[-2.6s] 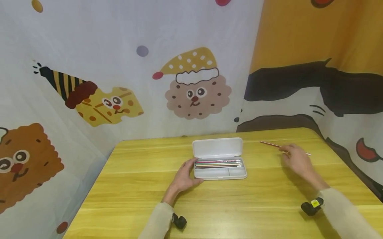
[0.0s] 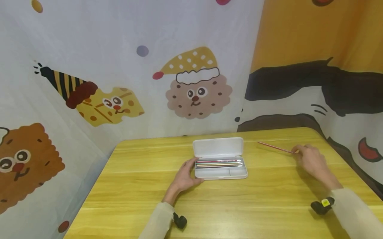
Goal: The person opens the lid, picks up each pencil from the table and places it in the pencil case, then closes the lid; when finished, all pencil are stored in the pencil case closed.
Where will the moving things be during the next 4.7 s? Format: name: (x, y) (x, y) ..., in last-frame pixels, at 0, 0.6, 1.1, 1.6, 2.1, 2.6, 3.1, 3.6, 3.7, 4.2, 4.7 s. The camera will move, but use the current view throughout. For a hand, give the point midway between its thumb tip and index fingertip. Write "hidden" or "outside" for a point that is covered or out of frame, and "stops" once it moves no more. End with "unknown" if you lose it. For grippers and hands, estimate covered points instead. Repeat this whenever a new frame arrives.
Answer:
red pencil: (282, 149) (278, 150) (271, 149) (257, 154) (240, 157) (226, 162) (219, 164) stops
right hand: (297, 154) (295, 154) (288, 154) (274, 157) (255, 159) (242, 162) (235, 163) (232, 165) (232, 165) (233, 166) (246, 151)

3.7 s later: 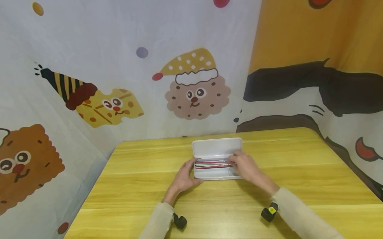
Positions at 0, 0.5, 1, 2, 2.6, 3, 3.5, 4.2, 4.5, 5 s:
left hand: (202, 170) (202, 170) (202, 170) (202, 170) (202, 170) (201, 170) (200, 170) (189, 150) (195, 150) (198, 154)
right hand: (232, 165) (232, 166) (245, 151) (240, 136) (240, 138) (240, 141) (241, 144) (241, 147) (242, 150) (242, 153)

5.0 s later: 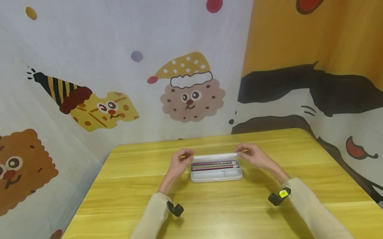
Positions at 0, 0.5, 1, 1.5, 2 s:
left hand: (194, 156) (196, 161) (196, 168) (198, 174) (198, 178)
right hand: (237, 154) (238, 158) (237, 164) (238, 170) (238, 174)

